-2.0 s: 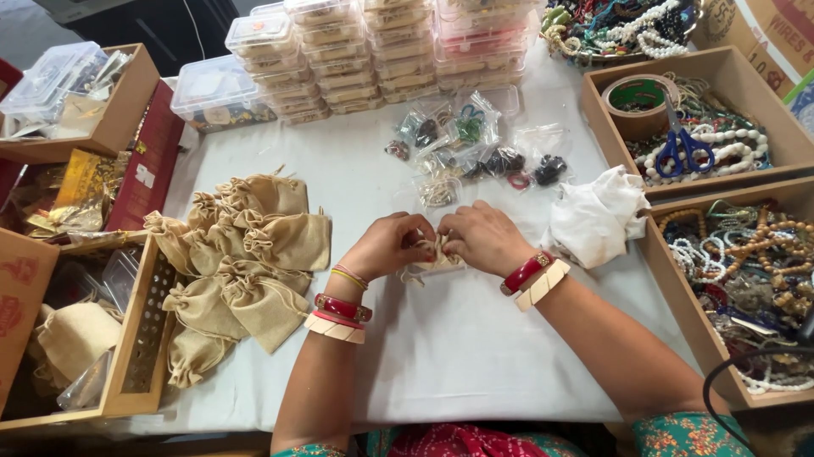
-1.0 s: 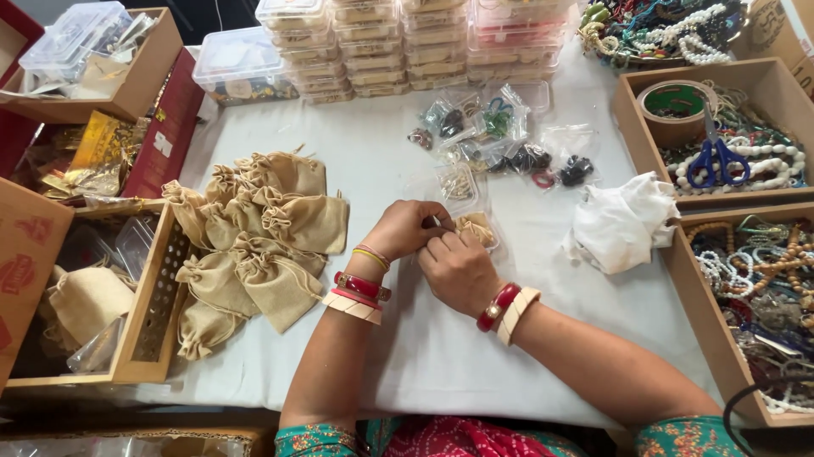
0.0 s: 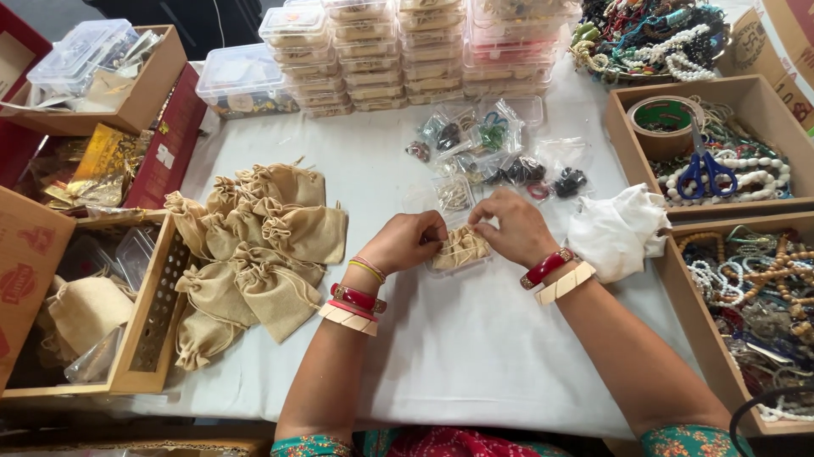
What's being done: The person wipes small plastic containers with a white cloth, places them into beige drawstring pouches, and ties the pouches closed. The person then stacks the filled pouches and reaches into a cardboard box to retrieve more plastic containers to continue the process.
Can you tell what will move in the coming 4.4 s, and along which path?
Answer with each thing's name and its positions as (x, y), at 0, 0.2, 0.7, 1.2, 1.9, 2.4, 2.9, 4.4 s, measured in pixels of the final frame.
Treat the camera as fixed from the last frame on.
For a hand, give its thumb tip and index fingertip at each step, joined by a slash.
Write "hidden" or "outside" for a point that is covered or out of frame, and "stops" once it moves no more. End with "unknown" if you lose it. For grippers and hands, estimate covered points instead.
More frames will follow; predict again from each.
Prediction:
small clear plastic container: (460, 254) (462, 253) (461, 242) (458, 241) (456, 244) (453, 244) (436, 198) outside
beige drawstring pouch: (460, 249) (462, 248) (465, 244) (455, 240) (456, 243) (453, 243) (435, 198) outside
left hand: (437, 246)/(439, 237) (437, 246)/(437, 235) (446, 247)/(444, 244) (446, 284)/(435, 275) (436, 269)/(440, 224) (435, 265)/(434, 225) (385, 185)/(382, 185) (377, 180)/(368, 174)
right hand: (475, 227)/(476, 216) (477, 216)/(478, 185) (478, 219)/(474, 203) (480, 256)/(476, 232) (476, 268)/(474, 235) (476, 267)/(471, 234) (447, 216)/(436, 172) outside

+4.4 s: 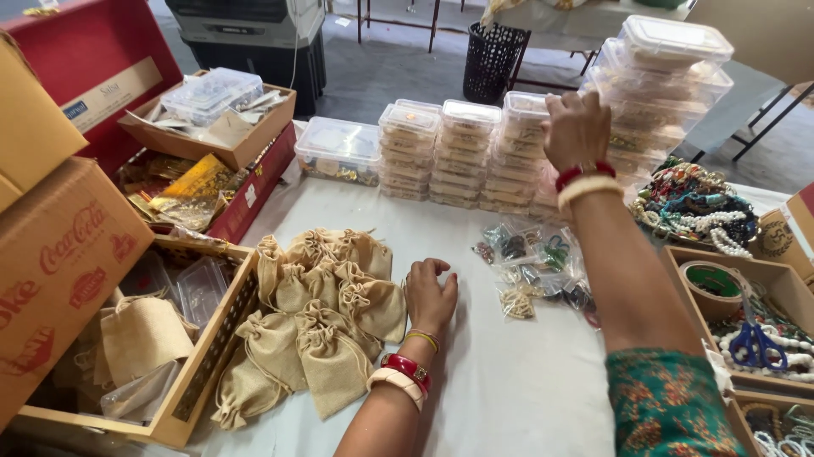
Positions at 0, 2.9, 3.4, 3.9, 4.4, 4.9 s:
left hand: (453, 276)/(444, 267) outside outside outside outside outside

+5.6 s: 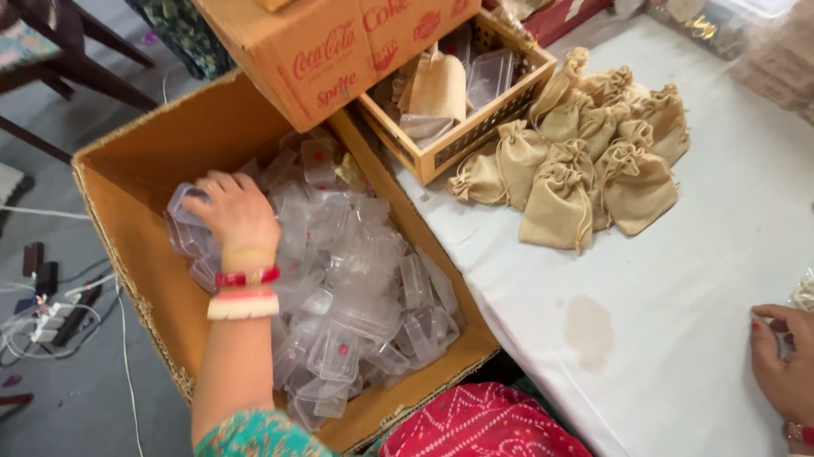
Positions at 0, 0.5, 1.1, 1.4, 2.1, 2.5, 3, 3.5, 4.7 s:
small clear plastic container: hidden hidden (403, 264) (736, 353) (762, 332) (739, 295) (749, 310) hidden (749, 327)
white cloth: hidden hidden outside outside outside outside outside (781, 312) outside
left hand: (275, 208)/(249, 189) (475, 393)/(454, 351) (405, 253)/(400, 219) (682, 338)/(728, 316) (733, 322)/(808, 272) (729, 304)/(751, 223) (710, 326)/(774, 252) (695, 328)/(786, 255) (697, 342)/(780, 266)
right hand: (759, 323)/(764, 323) (759, 323)/(763, 319) (765, 345)/(768, 332) (774, 356)/(778, 346) outside outside outside (714, 330)/(733, 301) (774, 336)/(793, 284)

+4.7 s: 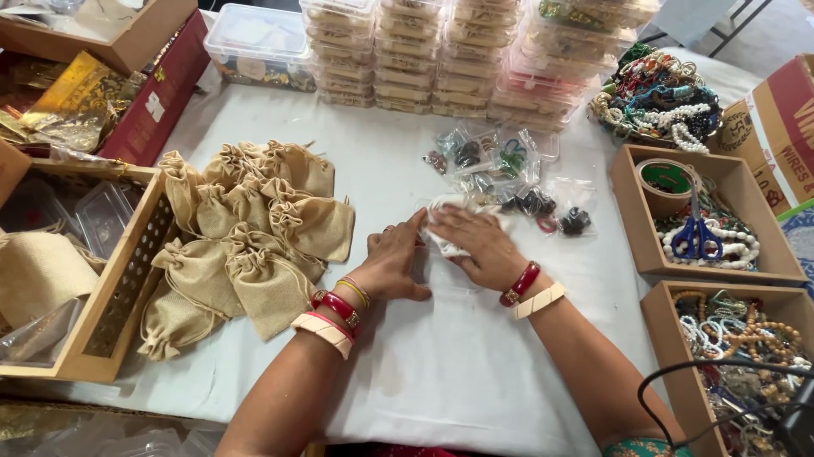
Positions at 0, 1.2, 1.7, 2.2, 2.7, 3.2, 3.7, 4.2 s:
small clear plastic container: (439, 260) (451, 271) (445, 267) (444, 265) (449, 260) (431, 264) (426, 259) (445, 249)
white cloth: (455, 225) (480, 198) (453, 215) (475, 234) (513, 234) (453, 234) (436, 215) (456, 216)
left hand: (426, 296)/(420, 209) (424, 300)/(421, 204) (427, 301)/(421, 209) (428, 299)/(425, 223) (431, 287)/(435, 257) (421, 237)/(438, 238) (391, 215)/(433, 240) (439, 262)/(419, 226)
right hand: (451, 256)/(430, 219) (491, 216)/(480, 206) (447, 247)/(433, 222) (469, 250)/(466, 241) (542, 203)/(518, 190) (441, 272)/(439, 255) (438, 243)/(432, 223) (474, 222)/(477, 208)

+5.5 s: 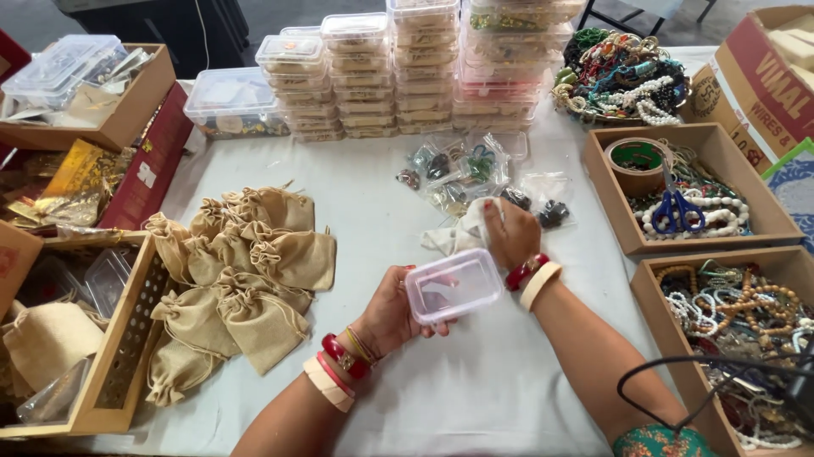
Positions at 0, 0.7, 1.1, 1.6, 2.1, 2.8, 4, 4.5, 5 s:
small clear plastic container: (454, 286) (440, 288) (417, 277) (393, 287) (396, 285) (412, 273) (410, 271) hidden hidden
white cloth: (466, 228) (513, 216) (429, 248) (404, 269) (415, 270) (498, 241) (591, 256) stops
beige drawstring pouch: (298, 258) (298, 258) (298, 258) (298, 258) (298, 258) (298, 258) (303, 254) (414, 298) (425, 277)
left hand: (412, 267)/(455, 282) (416, 299)/(425, 258) (399, 249)/(404, 249) (381, 236)/(385, 245) (369, 232)/(373, 243) (374, 235)/(364, 227) (288, 252)/(264, 223) (394, 274)/(368, 230) (399, 265)/(402, 252)
right hand: (487, 204)/(488, 215) (567, 195)/(547, 178) (425, 277)/(421, 247) (392, 347)/(381, 321) (389, 321)/(417, 286) (545, 178)/(507, 186) (504, 218)/(524, 213) (427, 297)/(419, 256) (443, 262)/(430, 244)

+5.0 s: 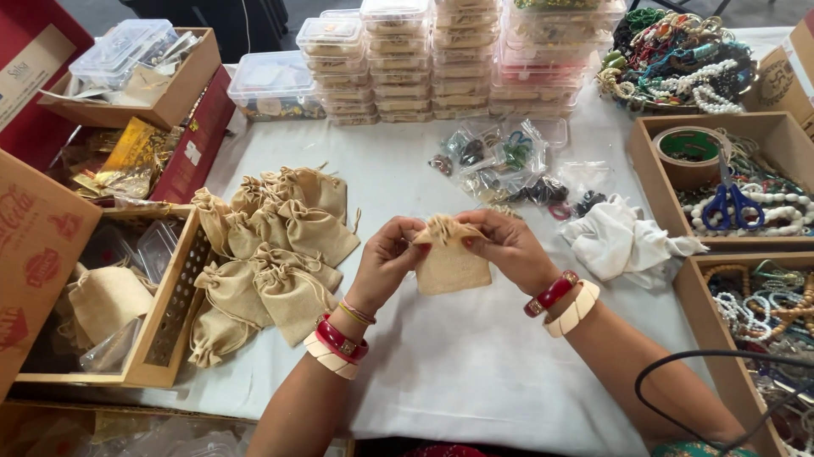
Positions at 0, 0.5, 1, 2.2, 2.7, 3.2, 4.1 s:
small clear plastic container: hidden hidden (453, 253) (438, 240) stops
beige drawstring pouch: (450, 259) (451, 253) (507, 193) (451, 261) (461, 256) (456, 257) (448, 261)
left hand: (425, 245)/(428, 233) (422, 247)/(434, 243) (456, 293)/(455, 280) (447, 290)/(442, 248) (449, 277)/(446, 262) (449, 292)/(431, 237) (441, 280)/(429, 269)
right hand: (468, 244)/(456, 227) (476, 229)/(452, 225) (538, 184)/(533, 165) (453, 251)/(454, 234) (486, 230)/(480, 219) (475, 232)/(457, 224) (461, 263)/(460, 257)

